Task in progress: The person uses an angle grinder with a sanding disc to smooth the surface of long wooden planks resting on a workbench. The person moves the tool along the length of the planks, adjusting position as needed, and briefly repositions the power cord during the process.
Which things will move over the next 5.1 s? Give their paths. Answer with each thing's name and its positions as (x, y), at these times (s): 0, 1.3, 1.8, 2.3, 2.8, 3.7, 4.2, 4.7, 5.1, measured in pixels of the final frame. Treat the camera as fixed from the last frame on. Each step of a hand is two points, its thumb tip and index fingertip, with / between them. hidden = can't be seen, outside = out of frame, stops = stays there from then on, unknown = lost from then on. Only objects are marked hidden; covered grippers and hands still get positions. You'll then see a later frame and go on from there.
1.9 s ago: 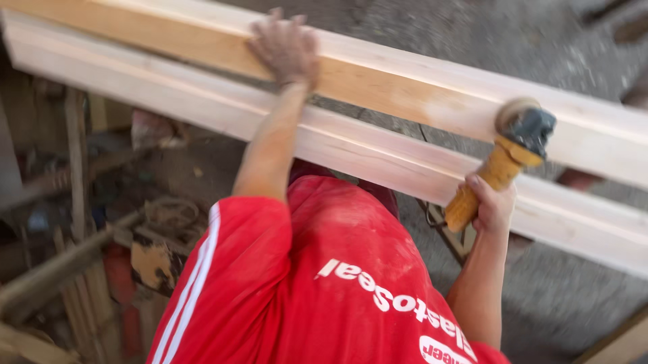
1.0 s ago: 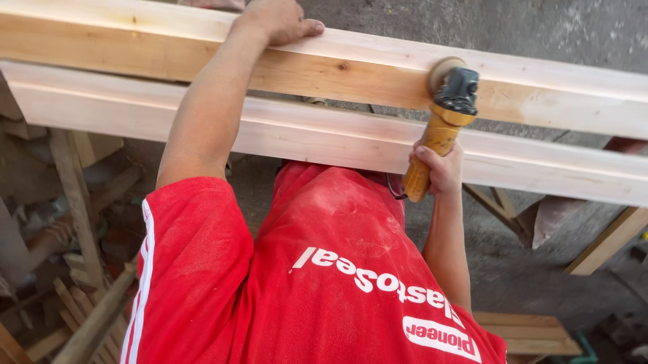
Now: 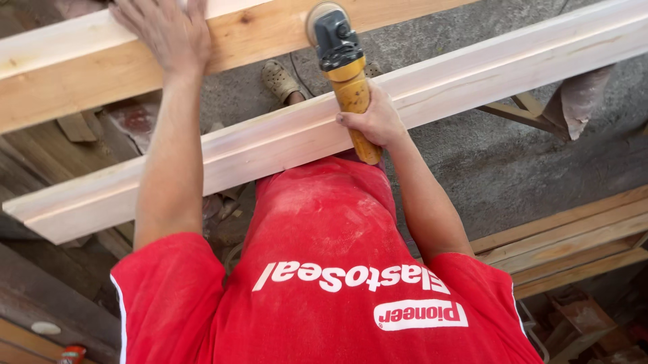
yellow angle grinder: (346, 79) (454, 53) (365, 54) (432, 44) (418, 68) (381, 72) (453, 66) (385, 59) (316, 74)
right hand: (340, 116)/(346, 92) (437, 72)/(440, 58) (354, 86)/(363, 65) (413, 66)/(418, 52) (402, 92)/(405, 79) (376, 104)/(388, 85) (432, 88)/(435, 72) (369, 86)/(374, 71) (311, 99)/(319, 78)

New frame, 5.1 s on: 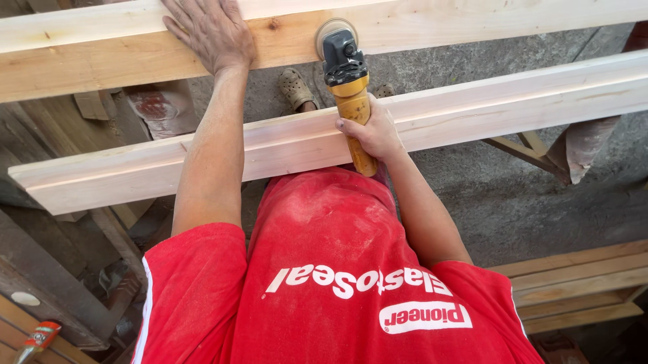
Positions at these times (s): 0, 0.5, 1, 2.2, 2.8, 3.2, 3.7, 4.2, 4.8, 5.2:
yellow angle grinder: (350, 96) (383, 72) (438, 71) (563, 80) (525, 30) (445, 74) (290, 126) (374, 104) (371, 107) (377, 111)
right hand: (343, 119)/(352, 100) (369, 98)/(374, 82) (420, 94)/(426, 80) (539, 88)/(537, 78) (500, 67)/(507, 48) (428, 108)/(431, 89) (286, 158)/(291, 137) (362, 133)/(369, 117) (369, 142)/(368, 120) (370, 143)/(373, 121)

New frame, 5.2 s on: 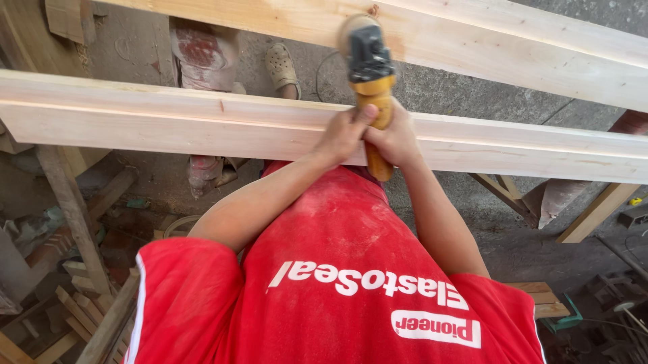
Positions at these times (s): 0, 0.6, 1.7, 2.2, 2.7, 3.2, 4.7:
yellow angle grinder: (373, 93) (360, 84) (459, 81) (390, 84) (440, 91) (262, 56) (309, 57)
left hand: (369, 107)/(376, 117) (356, 99)/(362, 108) (463, 88)/(444, 108) (390, 97)/(392, 108) (439, 101)/(422, 114) (253, 65)/(282, 81) (305, 69)/(325, 83)
right hand: (360, 123)/(366, 103) (343, 114)/(348, 99) (439, 104)/(440, 92) (380, 113)/(385, 92) (416, 113)/(416, 100) (250, 85)/(266, 65) (296, 88)/(302, 69)

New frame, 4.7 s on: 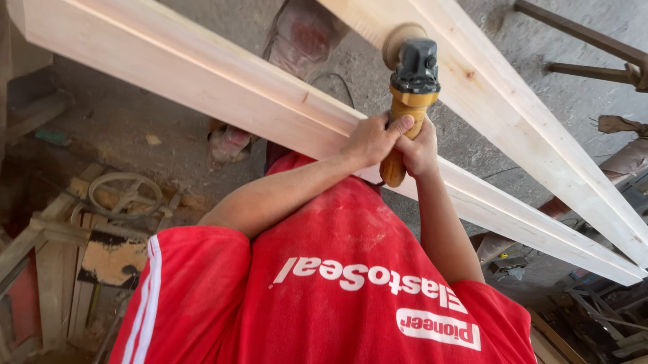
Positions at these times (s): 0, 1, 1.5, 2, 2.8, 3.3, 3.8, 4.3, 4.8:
yellow angle grinder: (409, 103) (442, 132) (422, 112) (386, 94) (517, 192) (489, 164) (550, 184) (500, 183) (481, 151)
black power cord: (334, 76) (334, 76) (334, 76) (334, 76) (334, 76) (334, 76) (334, 76) (334, 76) (406, 163)
left hand: (409, 117)/(398, 124) (442, 146)/(427, 154) (420, 125)/(410, 137) (378, 101)/(364, 111) (430, 65)/(445, 13) (406, 38)/outside (424, 24)/outside (436, 241)/(463, 235) (420, 230)/(435, 222)
right hand: (389, 128)/(395, 109) (427, 156)/(430, 141) (408, 134)/(410, 120) (374, 119)/(385, 104) (503, 198)/(504, 189) (473, 180)/(479, 168) (538, 194)/(537, 180) (482, 184)/(472, 162) (480, 166)/(460, 143)

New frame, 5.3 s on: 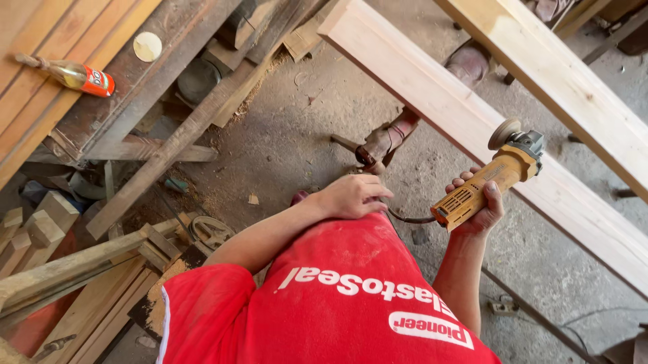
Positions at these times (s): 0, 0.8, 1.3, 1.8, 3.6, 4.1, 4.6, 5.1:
yellow angle grinder: (493, 177) (497, 216) (491, 240) (475, 213) (444, 149) (414, 153) (472, 204) (448, 192)
black power cord: (405, 218) (397, 254) stops
left hand: (383, 211)/(389, 199) (339, 44)/(342, 30) outside (344, 27)/(342, 18) unknown
right hand: (488, 187)/(475, 170) (471, 229)/(476, 208) (460, 244)/(471, 228) (446, 225)/(448, 211) (417, 171)/(424, 164) (395, 172)/(410, 163) (448, 210)/(455, 208) (430, 195)/(437, 193)

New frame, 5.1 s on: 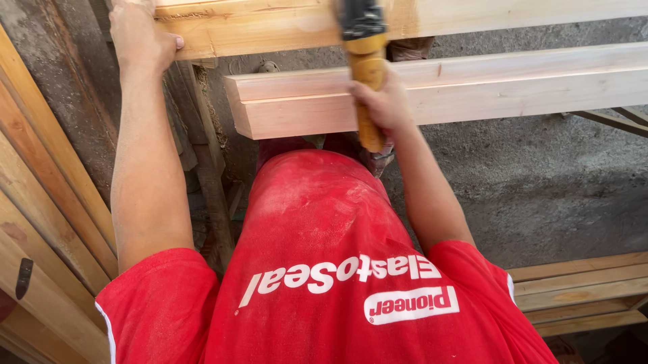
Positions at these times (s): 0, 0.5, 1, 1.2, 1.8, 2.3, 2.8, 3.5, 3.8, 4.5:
yellow angle grinder: (367, 61) (359, 79) (419, 75) (363, 80) (384, 71) (389, 65) (330, 64) (408, 60) (413, 74) (448, 66)
left hand: (181, 45)/(155, 4) (181, 34)/outside (175, 34)/outside (177, 36)/(152, 0) (195, 44)/(167, 20) (192, 37)/(174, 35) (202, 39)/(177, 26) (185, 42)/outside (179, 35)/outside (172, 33)/outside
right hand: (352, 86)/(359, 71) (346, 101)/(357, 87) (400, 92)/(405, 83) (350, 102)/(359, 91) (368, 99)/(373, 87) (372, 90)/(380, 78) (323, 90)/(333, 73) (392, 83)/(397, 71) (398, 97)/(407, 83) (432, 90)/(438, 76)

